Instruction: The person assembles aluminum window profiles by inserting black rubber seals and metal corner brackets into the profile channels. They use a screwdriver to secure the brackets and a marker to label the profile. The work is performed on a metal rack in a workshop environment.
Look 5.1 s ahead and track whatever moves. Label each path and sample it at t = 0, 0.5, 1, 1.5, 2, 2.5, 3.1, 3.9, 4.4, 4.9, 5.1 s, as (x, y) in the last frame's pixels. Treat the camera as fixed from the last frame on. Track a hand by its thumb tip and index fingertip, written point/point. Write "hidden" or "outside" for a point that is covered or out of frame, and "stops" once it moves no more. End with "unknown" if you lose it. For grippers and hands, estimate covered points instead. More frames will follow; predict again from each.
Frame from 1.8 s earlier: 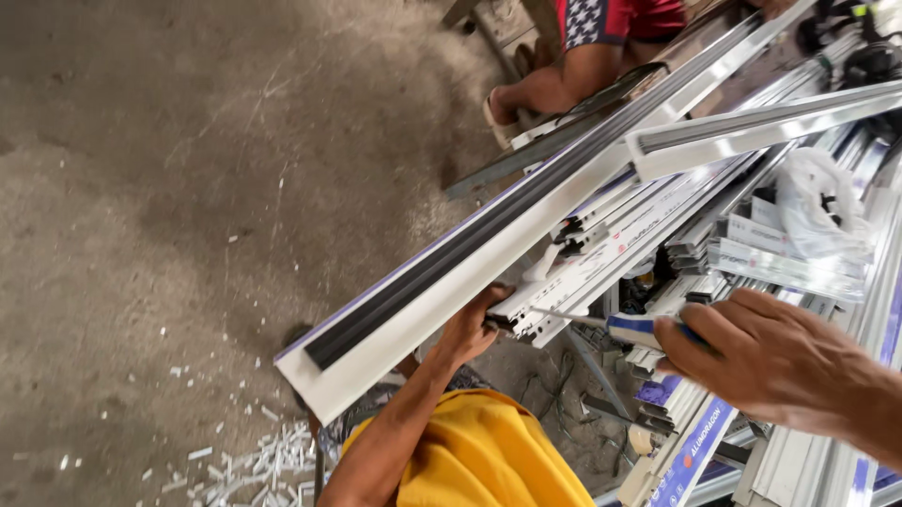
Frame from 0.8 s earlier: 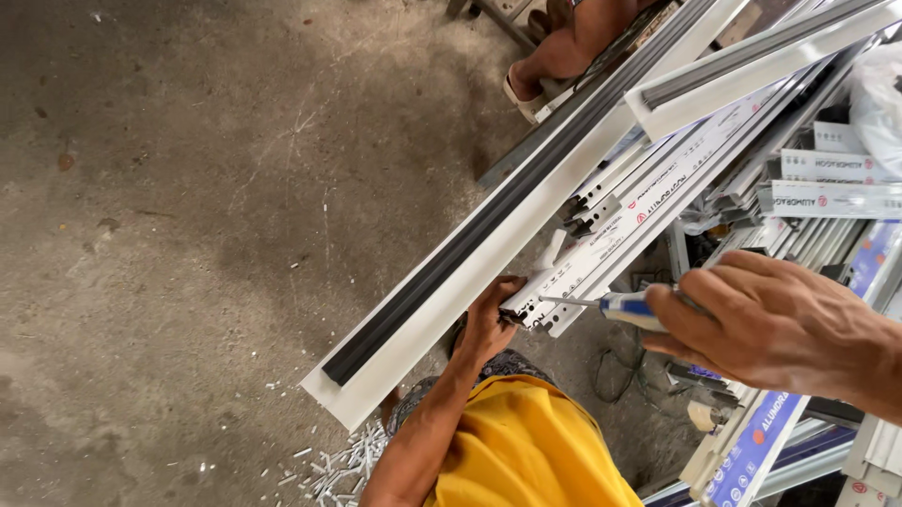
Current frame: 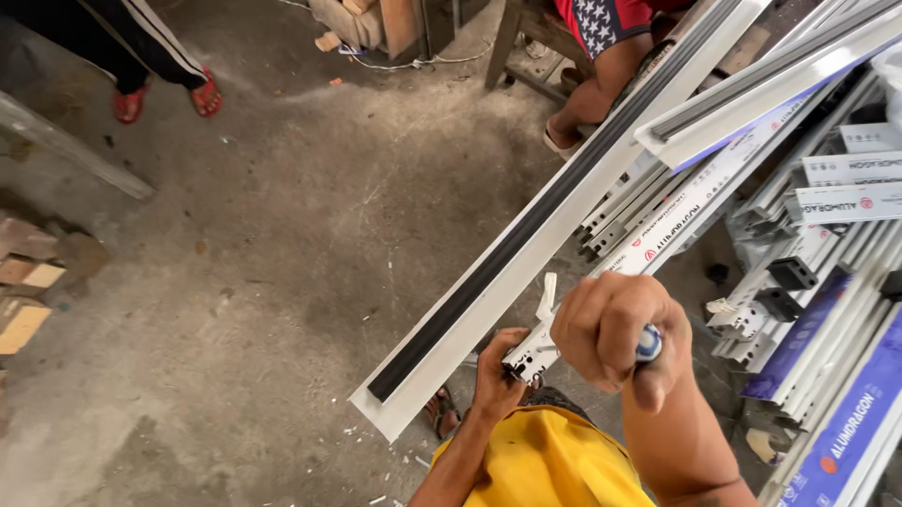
blue and white screwdriver: (641, 345) (662, 395) (651, 374) (597, 362) (610, 343) (616, 378) (647, 370) (503, 375) (596, 367) (588, 371) (606, 357)
white aluminum profile with printed film: (684, 215) (682, 244) (673, 236) (678, 233) (674, 226) (678, 237) (672, 243) (639, 256) (640, 266) (638, 269) (649, 267)
left hand: (529, 360)/(531, 341) (517, 372)/(522, 353) (513, 365)/(518, 347) (524, 364)/(516, 349) (521, 358)/(522, 345) (520, 363)/(515, 337) (526, 367)/(526, 345) (510, 368)/(501, 342) (645, 385)/(611, 333) (583, 425)/(611, 380) (616, 395)/(620, 346)
right hand: (652, 398)/(617, 370) (689, 438)/(655, 421) (619, 433)/(604, 400) (609, 426)/(596, 409) (608, 404)/(597, 385) (648, 464)/(603, 438) (621, 412)/(613, 383) (460, 389)/(477, 352) (474, 365)/(476, 350) (463, 375)/(478, 350) (475, 374)/(487, 347)

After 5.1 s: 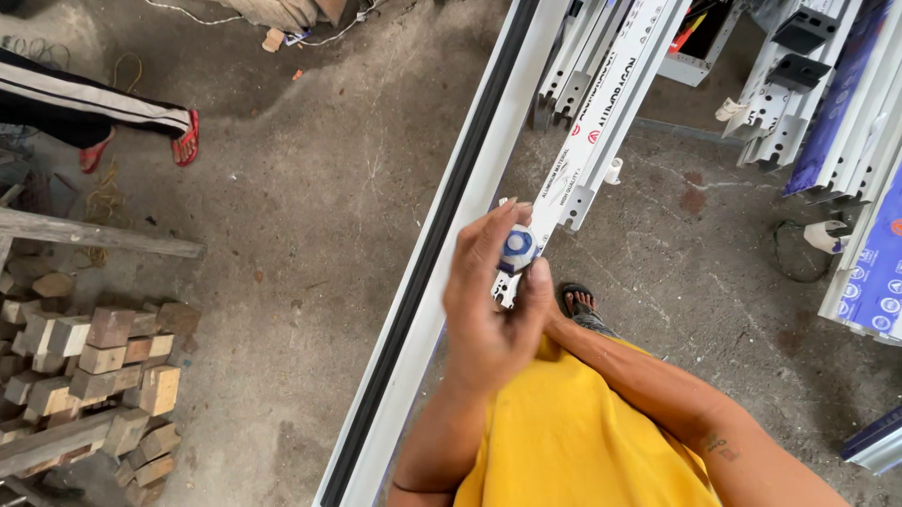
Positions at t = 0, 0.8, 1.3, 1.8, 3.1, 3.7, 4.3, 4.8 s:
blue and white screwdriver: (516, 249) (531, 259) (529, 249) (540, 273) (522, 283) (532, 276) stops
white aluminum profile with printed film: (615, 96) (625, 102) hidden hidden (614, 83) (616, 93) (623, 99) (625, 112)
left hand: (548, 279)/(518, 233) (584, 231)/(554, 228) (599, 262)/(564, 223) (586, 314)/(581, 258) (572, 282)/(530, 240) (579, 269)/(541, 247) (578, 257)/(540, 234) (585, 287)/(556, 265)

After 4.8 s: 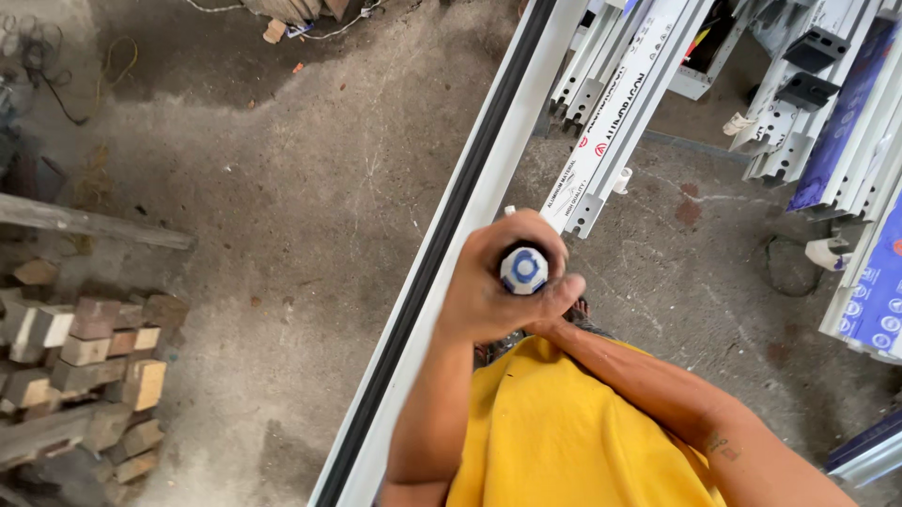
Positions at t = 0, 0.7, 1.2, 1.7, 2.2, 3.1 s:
blue and white screwdriver: (523, 269) (562, 286) (594, 260) (880, 139) (780, 194) (647, 302)
white aluminum profile with printed film: (624, 107) (632, 83) (657, 53) (642, 84) (606, 64) (630, 65)
left hand: (580, 287)/(552, 264) (613, 319)/(595, 295) (646, 334)/(661, 223) (555, 350)/(549, 237) (554, 307)/(552, 266) (534, 307)/(532, 272)
right hand: (509, 285)/(498, 282) (509, 295)/(510, 274) (524, 297)/(529, 272) (556, 300)/(563, 263) (644, 392)/(672, 255) (547, 312)/(545, 266)

